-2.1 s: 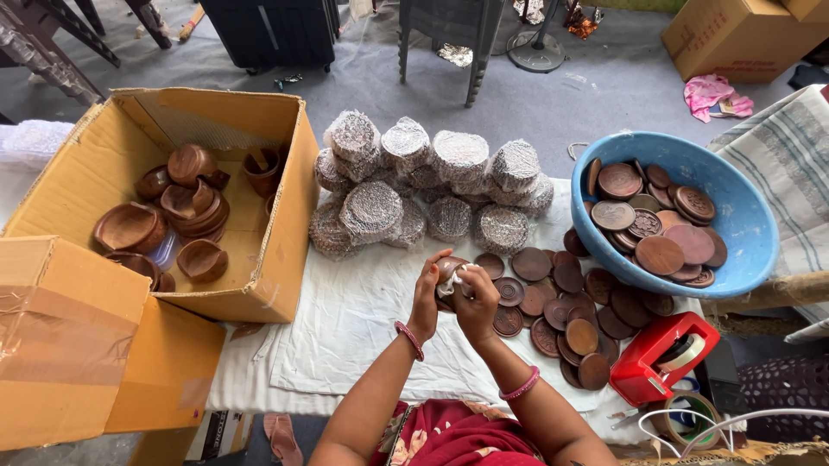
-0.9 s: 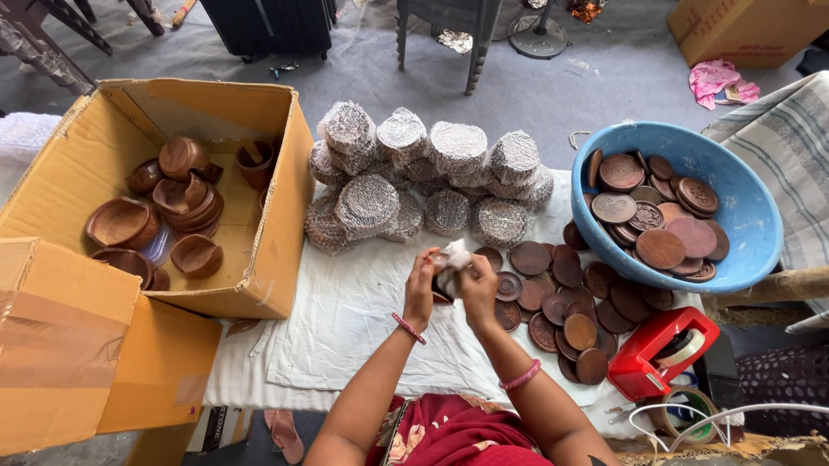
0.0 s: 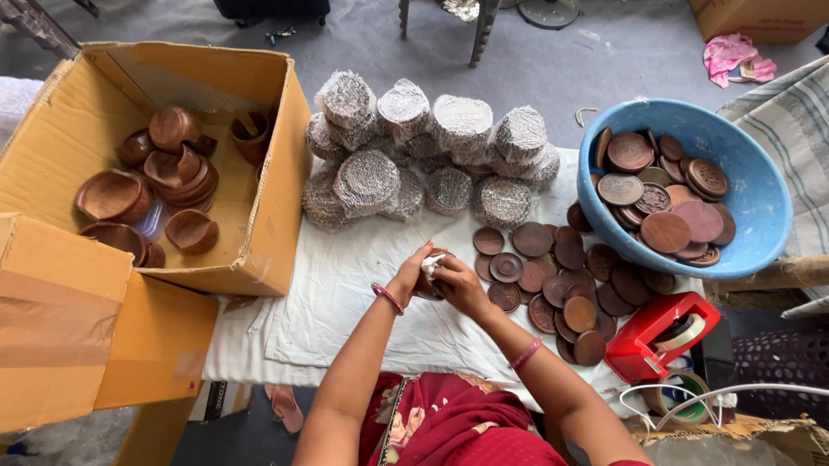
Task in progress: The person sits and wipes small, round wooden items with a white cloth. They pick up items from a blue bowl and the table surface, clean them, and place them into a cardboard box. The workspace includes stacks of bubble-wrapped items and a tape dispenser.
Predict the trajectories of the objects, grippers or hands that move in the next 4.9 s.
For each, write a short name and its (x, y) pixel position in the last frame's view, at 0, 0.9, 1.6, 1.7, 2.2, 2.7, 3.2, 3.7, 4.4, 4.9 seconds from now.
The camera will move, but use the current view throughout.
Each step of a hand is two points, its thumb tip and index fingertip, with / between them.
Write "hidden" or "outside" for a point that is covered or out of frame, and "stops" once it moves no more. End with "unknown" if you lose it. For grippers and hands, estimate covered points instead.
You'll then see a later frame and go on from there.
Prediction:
small wooden coaster holder: (431, 277) (434, 273) (430, 268) (431, 268) (428, 261) (428, 266) (416, 270) (437, 275) (426, 273) (428, 280)
white wiping cloth: (433, 267) (440, 264) (425, 275) (426, 275) (415, 279) (437, 259) (435, 273) (455, 255) (446, 259) (441, 254)
left hand: (429, 243)/(448, 252) (430, 249)/(437, 247) (421, 245)/(437, 254) (420, 247)/(435, 248) (411, 242)/(431, 238) (419, 249)/(434, 240) (389, 238)/(428, 242) (438, 252)/(438, 242) (412, 234)/(441, 250) (419, 236)/(445, 252)
right hand: (437, 279)/(430, 270) (437, 277)/(436, 265) (438, 290)/(427, 266) (437, 289)/(433, 263) (409, 293)/(422, 266) (429, 259)/(427, 256) (427, 300)/(434, 273) (441, 272)/(442, 269) (444, 278)/(432, 265) (433, 286)/(429, 274)

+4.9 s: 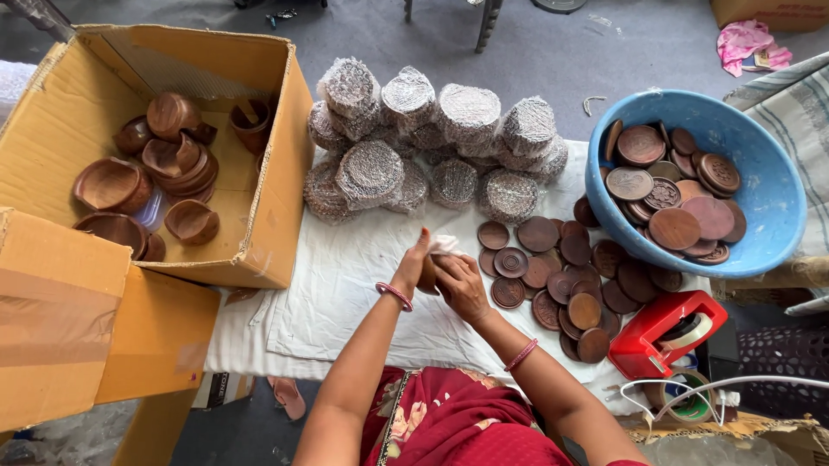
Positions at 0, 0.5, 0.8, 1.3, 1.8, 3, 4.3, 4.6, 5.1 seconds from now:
white wiping cloth: (444, 247) (442, 281) (435, 303) (429, 306) (449, 257) (458, 268) (448, 239) stops
left hand: (422, 229)/(447, 244) (430, 250)/(446, 243) (410, 230)/(443, 245) (405, 232)/(438, 251) (445, 242)/(436, 234) (427, 262)/(430, 240) (439, 266)/(436, 254) (439, 274)/(437, 260) (440, 265)/(439, 254)
right hand: (435, 280)/(431, 268) (446, 272)/(437, 266) (437, 285)/(434, 274) (441, 294)/(435, 284) (442, 256)/(442, 246) (457, 267)/(458, 258) (433, 257)/(430, 236) (440, 249)/(439, 234) (443, 257)/(441, 238)

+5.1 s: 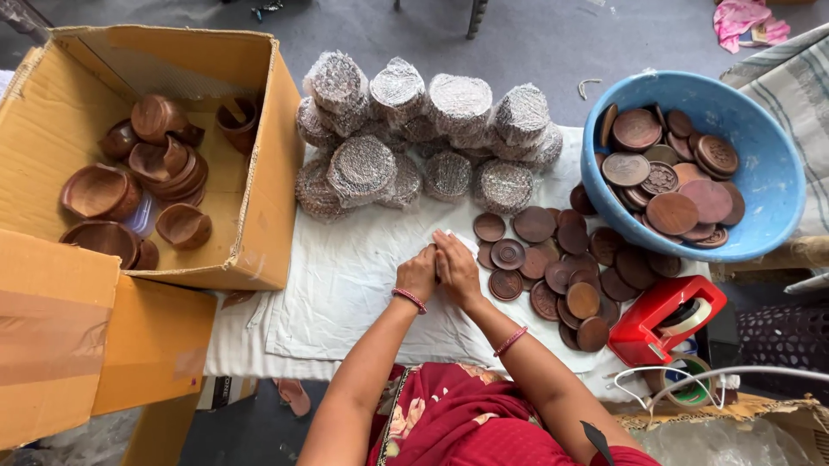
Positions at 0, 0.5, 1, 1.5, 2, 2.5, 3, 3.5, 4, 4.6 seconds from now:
white wiping cloth: (447, 234) (455, 248) (441, 252) (447, 248) (470, 251) (470, 247) (473, 250) (426, 243) (427, 247) (449, 252)
right hand: (437, 254)/(434, 235) (458, 253)/(457, 231) (445, 261)/(438, 236) (448, 258)/(446, 237) (439, 256)/(429, 239) (440, 259)/(429, 243) (439, 255)/(433, 237) (436, 256)/(426, 240) (437, 261)/(428, 240) (440, 263)/(444, 239)

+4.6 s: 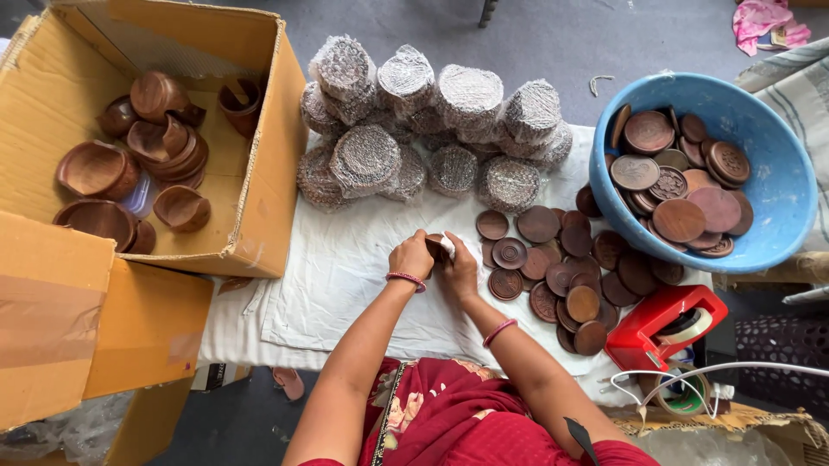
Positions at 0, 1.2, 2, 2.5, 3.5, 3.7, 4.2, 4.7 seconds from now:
white wiping cloth: (448, 246) (450, 270) (452, 280) (433, 256) (451, 255) (437, 265) (436, 281) (452, 236)
left hand: (423, 248)/(422, 241) (417, 249)/(416, 240) (418, 251)/(412, 238) (423, 229)/(431, 234) (431, 229)/(434, 214) (425, 224)/(442, 224) (439, 234)/(433, 225) (449, 248)/(433, 218)
right hand: (438, 256)/(444, 232) (449, 274)/(454, 252) (447, 239)/(444, 231) (424, 262)/(431, 244) (458, 239)/(450, 236) (439, 249)/(438, 241) (440, 257)/(434, 247) (447, 239)/(438, 230)

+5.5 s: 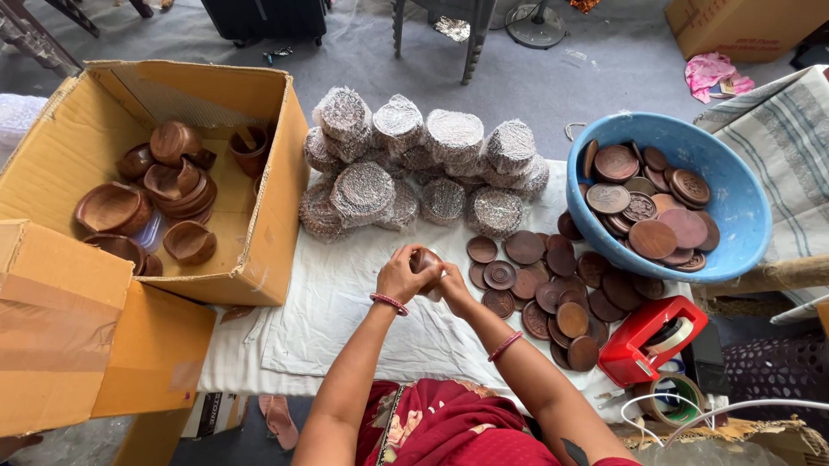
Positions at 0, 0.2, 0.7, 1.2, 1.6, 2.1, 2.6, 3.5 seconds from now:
small wooden coaster holder: (425, 267) (429, 262) (418, 274) (434, 259) (427, 247) (430, 229) (447, 182) (438, 235)
white wiping cloth: (433, 293) (431, 310) (432, 261) (443, 248) (428, 302) (435, 276) (449, 281) (459, 243)
left hand: (441, 268)/(419, 248) (445, 271)/(424, 236) (408, 245)/(437, 252) (444, 255)/(433, 228) (394, 236)/(413, 220) (398, 243)/(411, 222) (428, 241)/(416, 222) (426, 223)/(438, 218)
right hand: (430, 265)/(422, 268) (434, 279)/(432, 283) (419, 307)/(419, 287) (451, 258)/(432, 250) (460, 244)/(417, 251) (451, 239)/(426, 237) (443, 268)/(437, 268) (462, 235)/(463, 235)

